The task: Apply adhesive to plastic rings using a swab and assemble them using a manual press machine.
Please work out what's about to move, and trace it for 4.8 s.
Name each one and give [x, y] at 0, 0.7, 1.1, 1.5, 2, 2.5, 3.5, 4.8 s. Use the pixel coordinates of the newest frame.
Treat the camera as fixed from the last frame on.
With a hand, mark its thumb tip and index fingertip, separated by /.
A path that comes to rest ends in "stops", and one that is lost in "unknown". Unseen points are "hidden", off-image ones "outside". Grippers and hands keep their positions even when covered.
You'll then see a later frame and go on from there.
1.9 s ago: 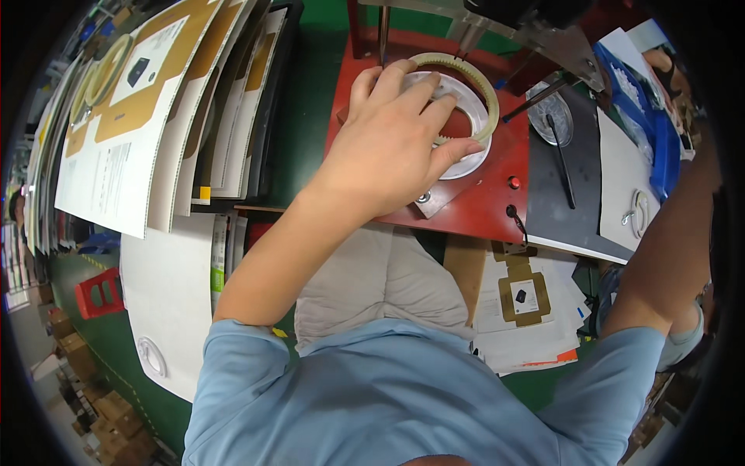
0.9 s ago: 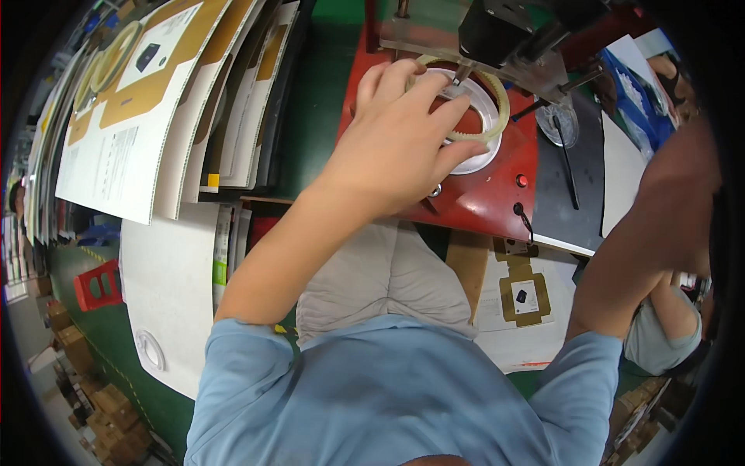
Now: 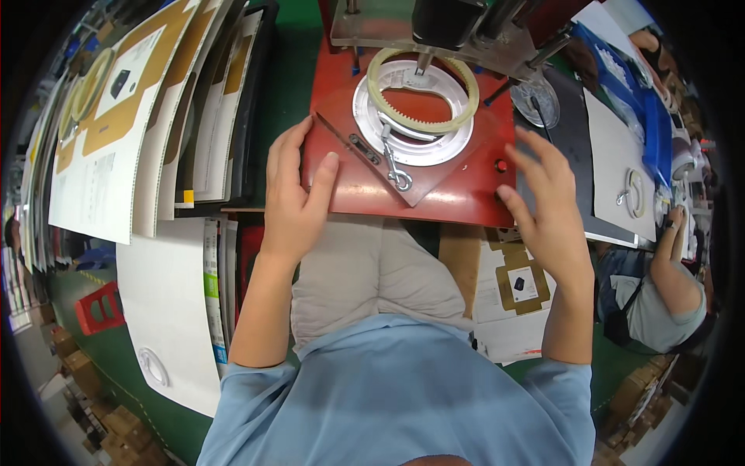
yellowish toothed ring with strap and metal clip: [423, 89] [424, 90] [416, 93] [415, 92] [414, 91] [420, 93] [421, 105] [430, 109]
left hand: [330, 158]/[310, 123] [409, 141]/[415, 132] [384, 149]/[391, 139] [375, 149]/[380, 141] [366, 164]/[383, 149] [369, 176]/[393, 149] [383, 102]/[383, 81] [397, 95]/[372, 75]
right hand: [507, 188]/[512, 155] [457, 135]/[448, 119] [452, 141]/[437, 125] [443, 141]/[432, 122] [445, 140]/[436, 120] [448, 144]/[436, 126] [430, 159]/[417, 139] unknown

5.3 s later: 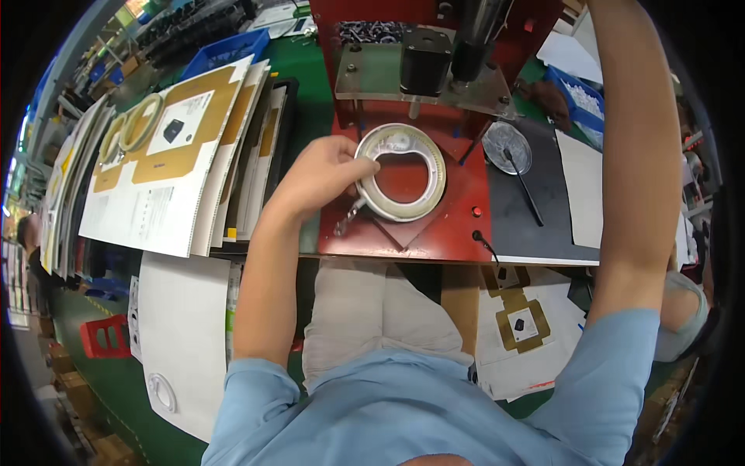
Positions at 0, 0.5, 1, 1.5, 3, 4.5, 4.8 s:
yellowish toothed ring with strap and metal clip: [400, 170] [423, 264] [604, 247] hidden [633, 281] stops
white plastic ring housing: [400, 174] [411, 271] [603, 249] hidden [633, 282] stops
white plastic ring housing: [162, 393] [162, 393] [162, 393] [175, 333] [413, 203] [449, 195] [449, 195]
yellowish toothed ring with strap and metal clip: [141, 121] [141, 121] [141, 121] [141, 121] [141, 121] [243, 181] [352, 289]
lever-operated press head with black motor and clear plate: [487, 117] [499, 91] stops
left hand: [375, 169]/[367, 169] [387, 287]/[401, 250] [347, 287]/[356, 281] [190, 307]/[175, 306] [398, 251]/[413, 235] [223, 140]/[212, 133] [324, 261]/[310, 232]

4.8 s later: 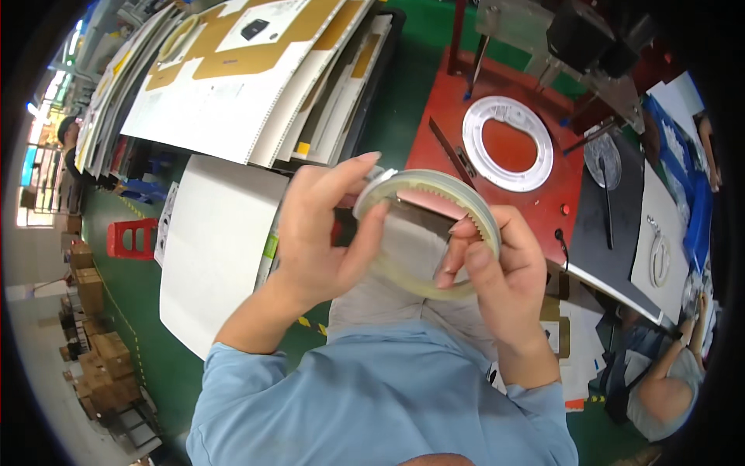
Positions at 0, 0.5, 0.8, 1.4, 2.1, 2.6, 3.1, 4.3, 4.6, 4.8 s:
yellowish toothed ring with strap and metal clip: [427, 233] [513, 260] [536, 269] [511, 233] [508, 228] [507, 230] [526, 252] [540, 297] [525, 297] [503, 277]
black adhesive swab: [608, 204] [608, 204] [608, 204] [604, 198] [612, 170] [611, 166] [623, 201] [564, 330] [551, 333] [622, 204]
left hand: [378, 205]/[374, 161] [438, 261]/[457, 226] [455, 281]/[475, 242] [444, 238]/[455, 209] [442, 236]/[451, 206] [442, 237]/[449, 206] [443, 236]/[465, 207] [465, 298]/[495, 291] [452, 311]/[481, 315] [415, 264]/[448, 251]
right hand: [465, 258]/[456, 226] [502, 295]/[519, 264] [528, 299]/[538, 274] [612, 215]/[618, 213] [614, 173]/[615, 173] [615, 176]/[616, 176] [627, 221]/[626, 213] [582, 347]/[587, 329] [591, 326]/[585, 314] [626, 230]/[620, 220]

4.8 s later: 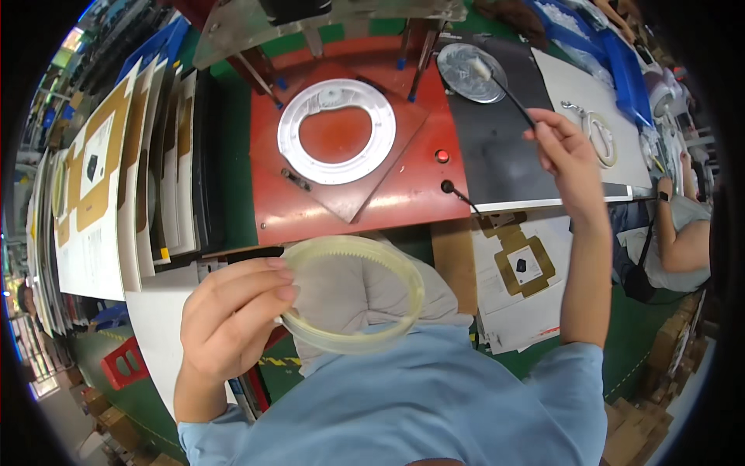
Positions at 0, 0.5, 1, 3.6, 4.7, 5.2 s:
yellowish toothed ring with strap and metal clip: [352, 294] [322, 247] [353, 136] [343, 103] [337, 105] [337, 105]
black adhesive swab: [517, 104] [497, 107] [501, 117] stops
left hand: [285, 308]/[292, 291] [263, 256]/[255, 224] [309, 149]/[288, 146] [372, 138]/[354, 108] [279, 197]/[253, 167] [344, 161]/[337, 149]
right hand: [536, 130]/[524, 122] [504, 119]/[509, 110] [329, 197]/[338, 164] unknown

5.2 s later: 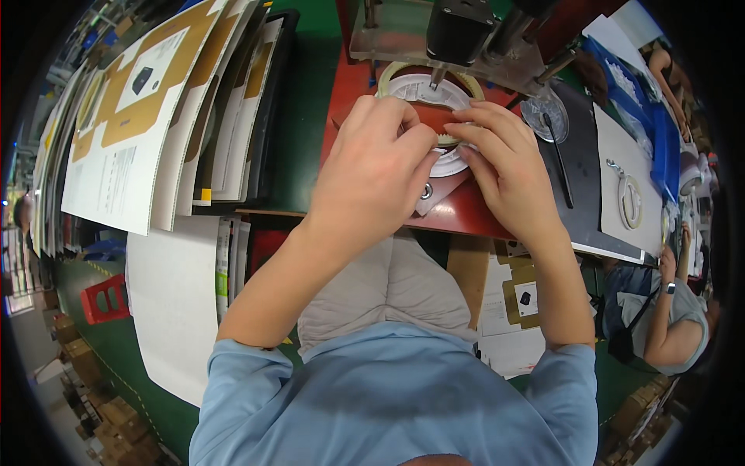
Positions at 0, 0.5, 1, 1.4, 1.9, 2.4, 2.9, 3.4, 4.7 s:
white plastic ring housing: [428, 123] [428, 123] [428, 123] [428, 123] [428, 123] [428, 123] [428, 123] [428, 123] [396, 118]
yellowish toothed ring with strap and metal clip: [431, 101] [430, 105] [427, 108] [428, 106] [427, 108] [425, 121] [427, 121] [420, 126] [397, 114]
lever-operated press head with black motor and clear plate: [459, 31] [459, 31] [459, 31] [459, 31] [459, 31] hidden hidden hidden outside
left hand: [428, 156]/[428, 143] [408, 162]/[410, 151] [387, 158]/[392, 149] [385, 167]/[395, 152] [385, 180]/[397, 155] [376, 170]/[379, 147] [392, 116]/[390, 98] [387, 110]/[396, 104] [359, 103]/[339, 91]
right hand: [468, 150]/[457, 129] [466, 151]/[451, 136] [449, 153]/[437, 137] [452, 156]/[444, 135] [455, 159]/[441, 138] [438, 168]/[428, 151] [439, 171]/[427, 154] [440, 122]/[451, 86] unknown

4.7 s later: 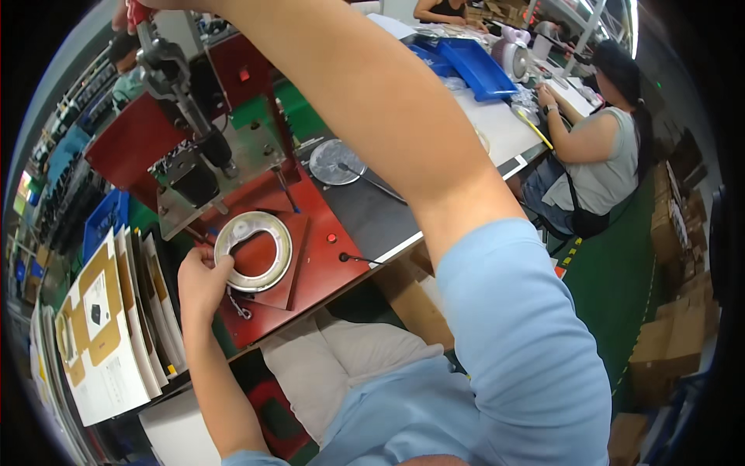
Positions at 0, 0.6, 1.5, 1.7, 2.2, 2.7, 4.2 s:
white plastic ring housing: [253, 253] [292, 280] [445, 164] [450, 172] stops
yellowish toothed ring with strap and metal clip: [253, 249] [292, 279] [444, 163] [450, 171] stops
cardboard sheet, white with red printed reverse: [180, 431] [180, 431] [180, 431] [180, 431] outside outside [504, 300]
lever-operated press head with black motor and clear plate: [193, 177] [200, 164] stops
left hand: [226, 259]/[213, 258] [261, 316]/[262, 293] [347, 362]/[343, 355] [278, 376]/[277, 375] [253, 460]/[218, 455] unknown

